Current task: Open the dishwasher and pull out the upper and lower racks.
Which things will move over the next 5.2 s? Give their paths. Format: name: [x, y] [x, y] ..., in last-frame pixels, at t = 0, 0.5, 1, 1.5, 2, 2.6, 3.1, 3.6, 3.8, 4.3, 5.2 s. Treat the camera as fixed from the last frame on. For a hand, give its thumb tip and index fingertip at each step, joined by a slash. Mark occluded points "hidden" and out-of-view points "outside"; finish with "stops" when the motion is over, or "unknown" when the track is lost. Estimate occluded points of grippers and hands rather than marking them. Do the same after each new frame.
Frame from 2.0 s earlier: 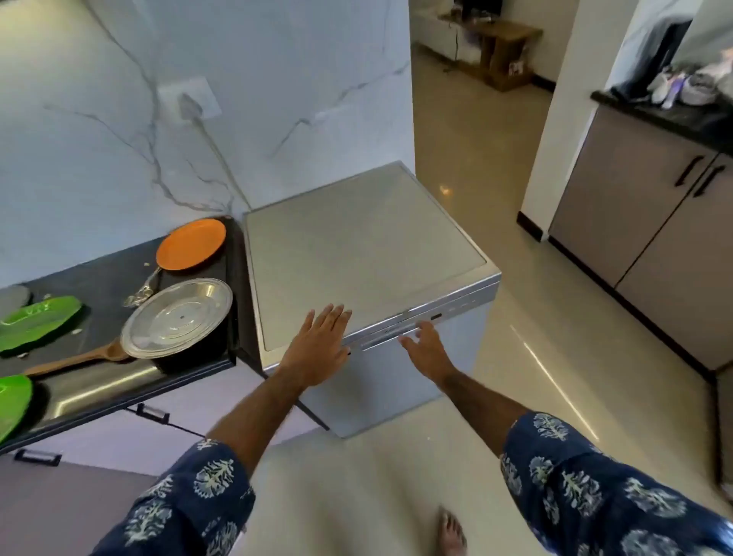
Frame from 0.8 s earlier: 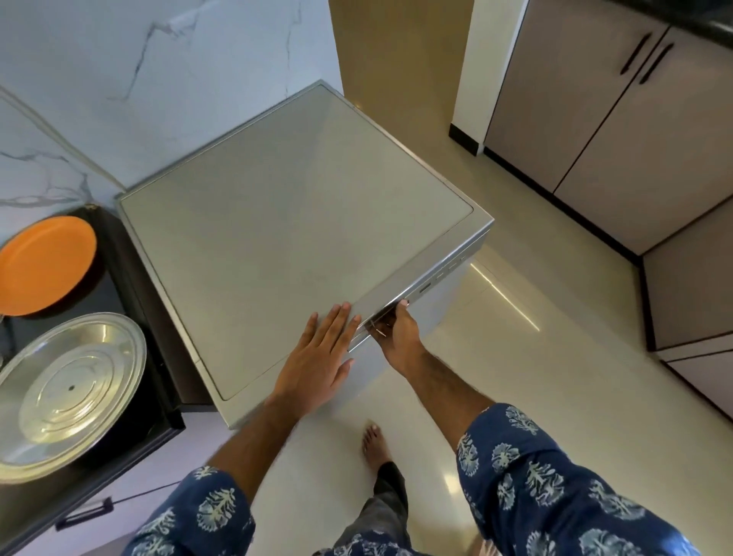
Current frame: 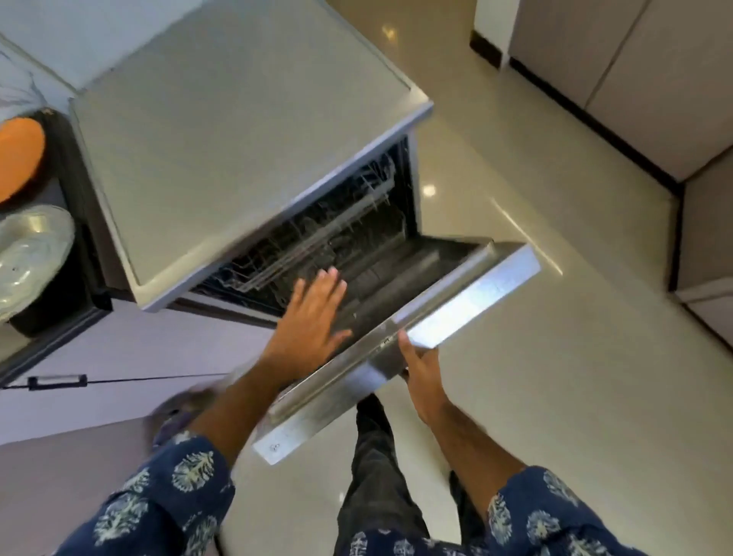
silver dishwasher door: [384, 321] [423, 357] [417, 354] [407, 350] [415, 361] stops
upper wire dishwasher rack: [309, 241] [309, 241] [309, 241] [309, 241] [309, 241] [317, 226] [323, 233] [335, 265] [334, 264] [356, 284] [373, 312]
left hand: [349, 326]/[339, 282] [434, 450]/[444, 411] [453, 457]/[469, 429] [447, 446]/[465, 422] [359, 341]/[366, 309] [249, 242]/[257, 199] [237, 237]/[271, 217] [233, 240]/[282, 231] [236, 243]/[283, 233] [242, 248]/[281, 231] [252, 262]/[277, 228]
right hand: [400, 339]/[411, 325] [463, 423]/[496, 397] [474, 444]/[493, 410] [472, 440]/[487, 409] [387, 342]/[395, 313] [296, 242]/[304, 242] [314, 242]/[320, 248] [354, 331]/[370, 337] [344, 347]/[340, 317] [392, 372]/[377, 367] [428, 409]/[411, 408]

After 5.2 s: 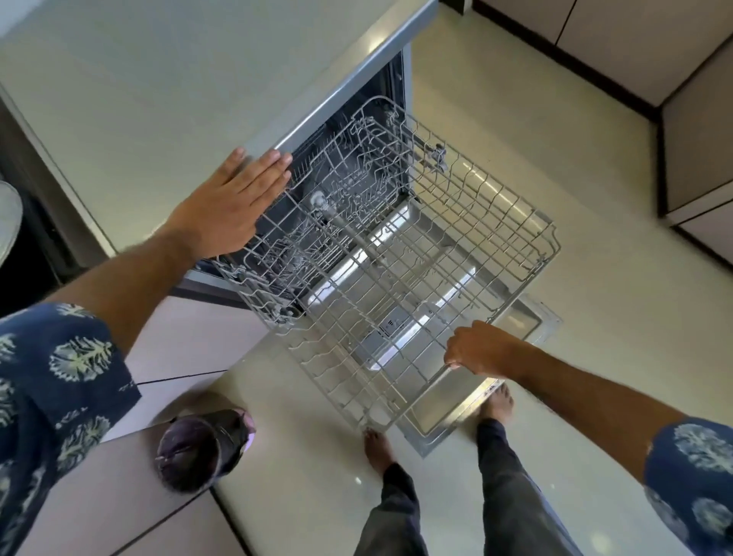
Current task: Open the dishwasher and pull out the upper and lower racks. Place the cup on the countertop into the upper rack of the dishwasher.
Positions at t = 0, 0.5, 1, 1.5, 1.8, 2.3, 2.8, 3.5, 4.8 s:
left hand: [255, 214]/[281, 166] [378, 372]/[343, 327] outside/[138, 543] outside outside outside outside outside outside
right hand: [467, 354]/[447, 356] [438, 353]/[413, 317] [258, 474]/[198, 401] outside outside outside outside outside [111, 555]/[155, 525]

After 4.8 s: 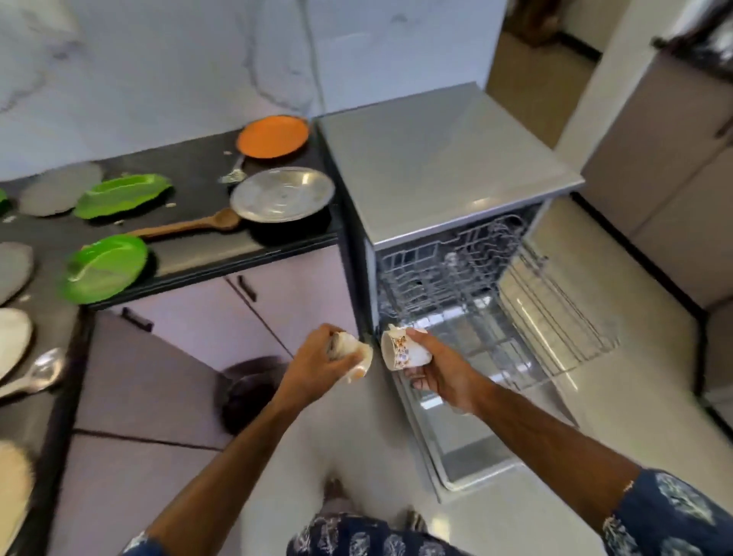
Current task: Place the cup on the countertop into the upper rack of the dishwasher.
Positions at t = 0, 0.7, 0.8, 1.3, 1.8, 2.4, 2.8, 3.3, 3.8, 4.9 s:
white cup with colorful flowers: [405, 349] [473, 368] [463, 376] [451, 391] stops
white cup with orange pattern: [350, 355] [448, 340] [445, 344] [449, 364] stops
left hand: [361, 354]/[345, 340] [442, 349]/[455, 327] [440, 353]/[455, 334] [453, 371]/[455, 350] [456, 374]/[454, 359] [459, 366]/[454, 350] [439, 341]/[435, 312] [254, 365]/[222, 335] outside outside
right hand: [405, 332]/[397, 344] [465, 372]/[472, 358] [456, 381]/[464, 365] [458, 400]/[458, 375] [464, 395]/[465, 379] [468, 382]/[470, 370] [454, 347]/[458, 316] [292, 340]/[266, 297] outside outside

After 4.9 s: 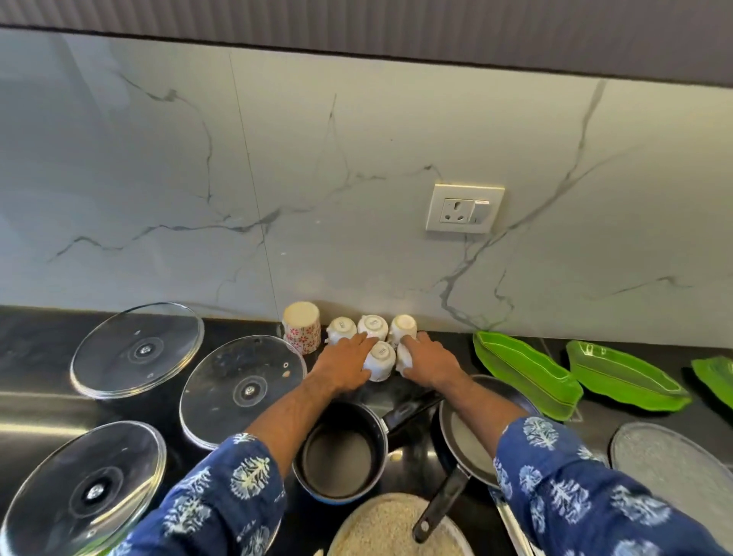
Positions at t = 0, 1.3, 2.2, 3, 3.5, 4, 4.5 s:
small white patterned cup: [379, 360] outside hidden hidden hidden hidden hidden
small white patterned cup: [405, 357] outside hidden hidden hidden hidden hidden
left hand: [369, 369]/[375, 333] [480, 551]/[485, 540] unknown
right hand: [402, 371]/[406, 344] outside unknown

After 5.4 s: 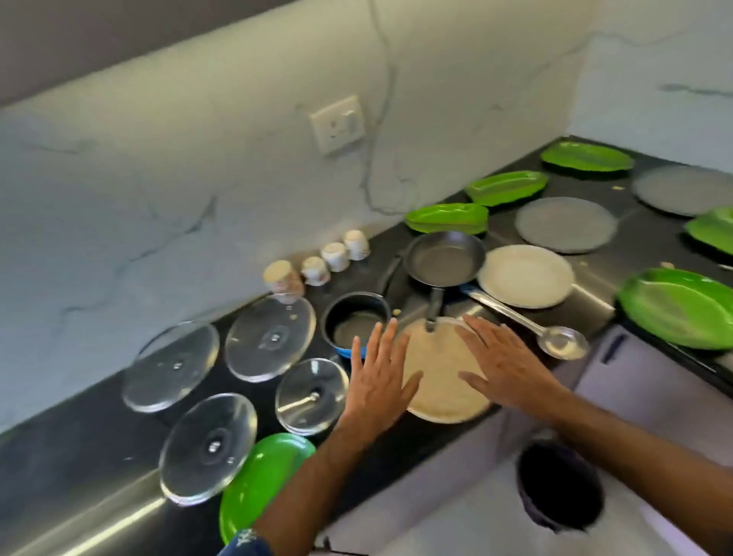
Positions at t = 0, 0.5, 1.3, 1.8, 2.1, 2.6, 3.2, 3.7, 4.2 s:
small white floral cup: [356, 244] [356, 244] [362, 258] [423, 238] [433, 241] [469, 251] outside outside outside
small white patterned cup: [334, 257] [334, 257] [334, 257] [337, 254] [346, 263] [390, 238] [666, 420] outside outside
left hand: [416, 379]/[399, 343] [318, 294]/[304, 278] [320, 272]/[310, 261] [340, 262]/[334, 239] [345, 267]/[343, 247] [403, 232]/[381, 230] [704, 423]/[672, 411] outside outside
right hand: [457, 370]/[457, 321] [359, 271]/[355, 249] [360, 264]/[359, 247] [417, 235]/[419, 236] [428, 237]/[427, 236] [470, 239]/[461, 243] outside outside outside

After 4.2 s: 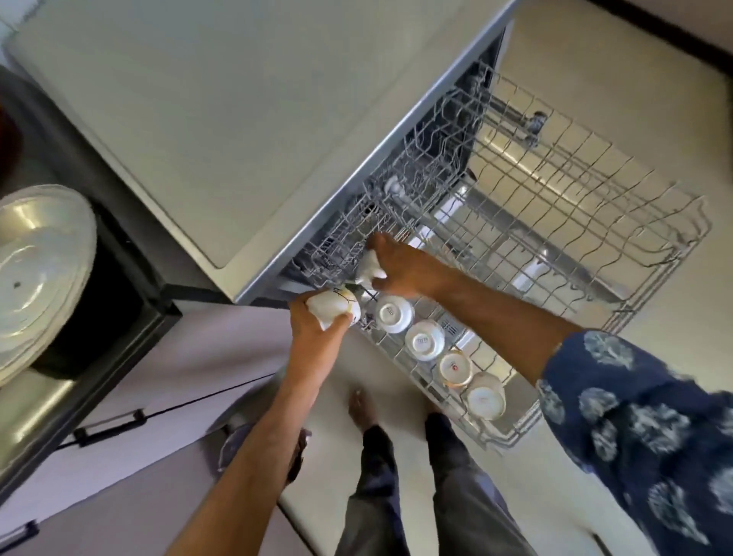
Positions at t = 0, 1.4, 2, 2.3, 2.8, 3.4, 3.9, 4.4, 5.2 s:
small white floral cup: [370, 268] [369, 289] [369, 289] [369, 289] [369, 289] hidden hidden hidden hidden
small white patterned cup: [333, 307] [351, 259] [353, 263] [342, 266] [342, 266] hidden hidden hidden hidden
left hand: [345, 315]/[318, 298] [366, 271]/[339, 243] [368, 263]/[341, 243] [378, 328]/[360, 292] outside outside outside outside outside
right hand: [371, 283]/[370, 239] [413, 307]/[401, 287] [428, 297]/[417, 282] [399, 329]/[399, 282] outside/[161, 527] outside outside outside unknown

